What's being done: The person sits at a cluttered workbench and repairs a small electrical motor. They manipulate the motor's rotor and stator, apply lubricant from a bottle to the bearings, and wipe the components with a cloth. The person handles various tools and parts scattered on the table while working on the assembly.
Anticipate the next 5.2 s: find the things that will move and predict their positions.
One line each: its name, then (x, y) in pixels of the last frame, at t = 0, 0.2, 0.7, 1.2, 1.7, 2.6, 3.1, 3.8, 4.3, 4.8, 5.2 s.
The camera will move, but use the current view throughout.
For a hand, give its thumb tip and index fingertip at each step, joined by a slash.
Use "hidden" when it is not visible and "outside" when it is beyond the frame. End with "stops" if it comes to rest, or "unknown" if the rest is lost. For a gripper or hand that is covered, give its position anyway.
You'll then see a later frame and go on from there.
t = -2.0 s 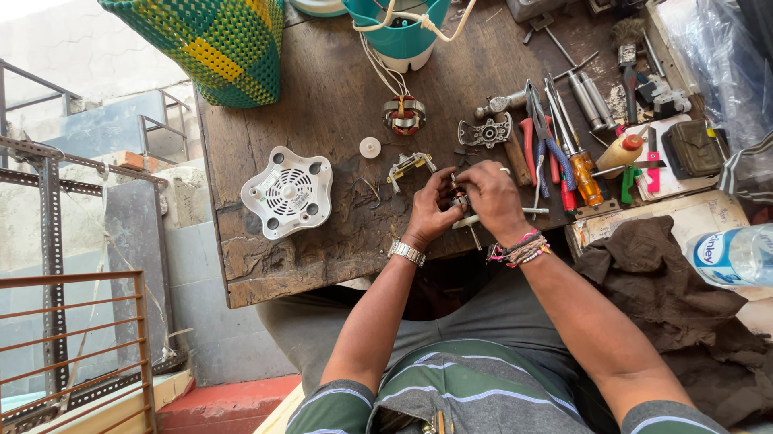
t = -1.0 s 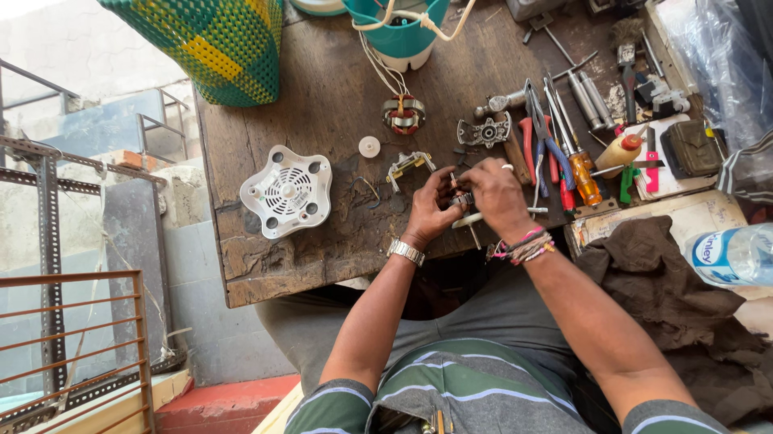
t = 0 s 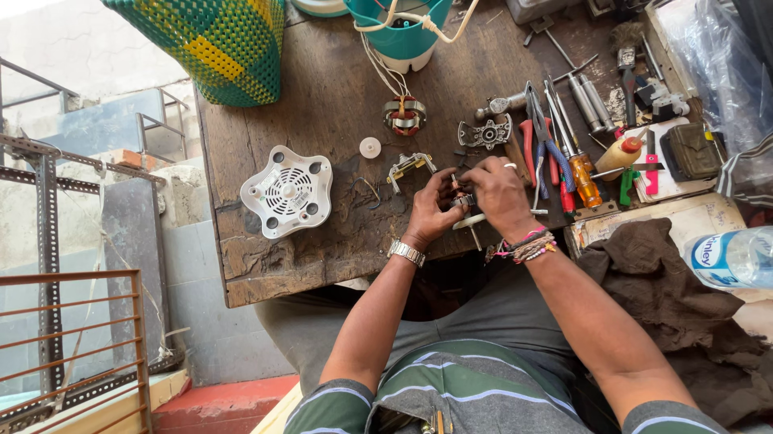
right hand: (476, 182)/(466, 177) (462, 194)/(453, 186) (463, 193)/(454, 186) (496, 199)/(494, 190) (500, 220)/(498, 214) (465, 188)/(454, 186) (472, 183)/(461, 179) (472, 184)/(459, 180) (471, 185)/(459, 182) (477, 184)/(465, 180) (481, 181)/(469, 178)

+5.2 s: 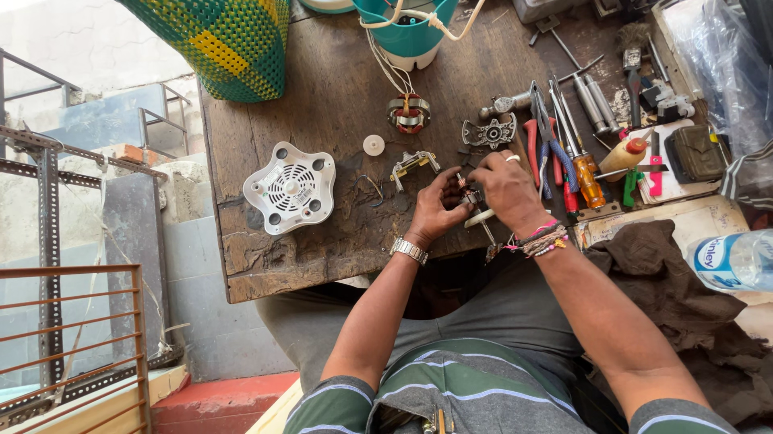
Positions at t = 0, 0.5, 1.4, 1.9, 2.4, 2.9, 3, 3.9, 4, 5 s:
right hand: (485, 178)/(473, 175) (481, 179)/(472, 175) (462, 195)/(460, 195) (464, 196)/(459, 195) (464, 187)/(457, 184) (467, 183)/(460, 181) (476, 179)/(465, 176) (488, 174)/(483, 166) (483, 177)/(478, 170) (483, 180)/(477, 175)

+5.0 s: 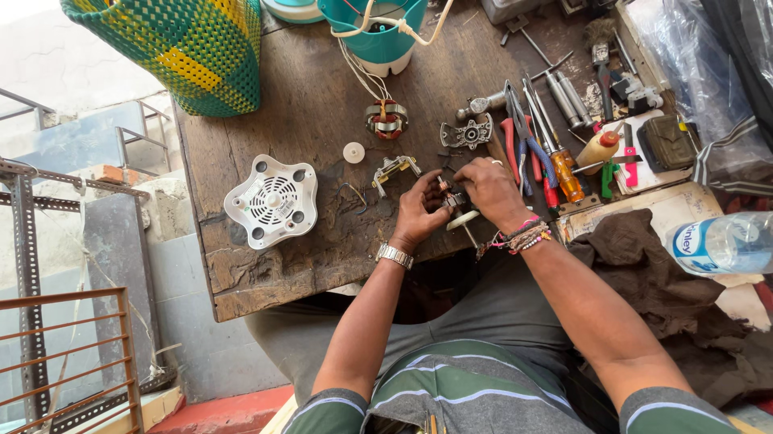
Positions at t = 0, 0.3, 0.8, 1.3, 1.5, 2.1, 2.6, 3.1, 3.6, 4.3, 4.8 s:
right hand: (463, 182)/(458, 177) (454, 183)/(448, 179) (449, 193)/(441, 189) (510, 182)/(508, 171) (540, 161)/(544, 139) (451, 240)/(484, 196) (451, 229)/(492, 185) (458, 224)/(487, 189) (458, 223)/(488, 189) (457, 220)/(483, 192) (461, 224)/(485, 199)

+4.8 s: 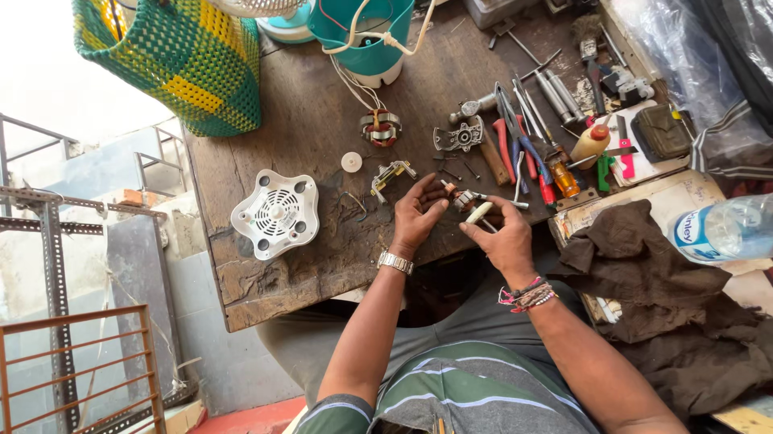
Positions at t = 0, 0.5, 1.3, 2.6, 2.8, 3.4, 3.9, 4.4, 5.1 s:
oil bottle with red cap: (591, 145) (591, 145) (591, 145) (591, 145) (591, 145) (591, 145) (591, 143) (592, 142) (559, 149)
grey metal bearing bracket: (459, 136) (459, 136) (459, 136) (459, 136) (459, 136) (459, 136) (459, 136) (463, 134) (482, 154)
dark brown cloth: (652, 289) (652, 289) (652, 289) (667, 301) (668, 303) (670, 303) (664, 305) stops
left hand: (444, 202)/(433, 174) (433, 198)/(427, 173) (419, 232)/(415, 205) (555, 291)/(579, 235) (551, 297)/(573, 248) (552, 311)/(571, 260) (441, 148)/(421, 136) (446, 136)/(433, 144) (461, 157)/(459, 162)
right hand: (463, 226)/(486, 199) (466, 231)/(486, 196) (464, 235)/(487, 196) (594, 253)/(591, 230) (596, 254)/(594, 232) (598, 256)/(598, 234) (577, 161)/(617, 135) (576, 150)/(606, 134) (537, 159)/(574, 134)

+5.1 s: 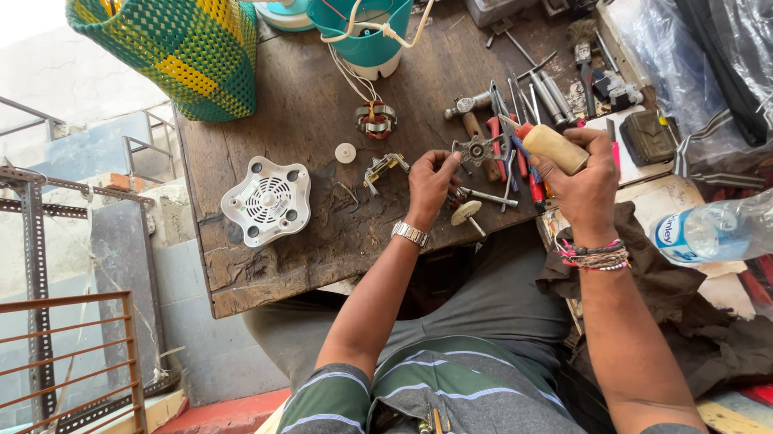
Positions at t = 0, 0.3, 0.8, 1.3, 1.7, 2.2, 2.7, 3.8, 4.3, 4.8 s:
oil bottle with red cap: (553, 148) (534, 148) (491, 149) (486, 150) (487, 150) (483, 149) (481, 151) (485, 156) (489, 155) (494, 151)
grey metal bearing bracket: (477, 151) (468, 151) (457, 157) stops
left hand: (457, 153)/(455, 159) (448, 158)/(447, 161) (445, 163)/(444, 164) stops
right hand: (532, 156)/(569, 133) (519, 160)/(553, 131) (485, 164)/(500, 127) (481, 164)/(493, 126) (481, 164)/(495, 127) (476, 162)/(489, 124) (476, 165)/(490, 129) (480, 170)/(496, 133) (482, 169)/(500, 134) (488, 165)/(508, 130)

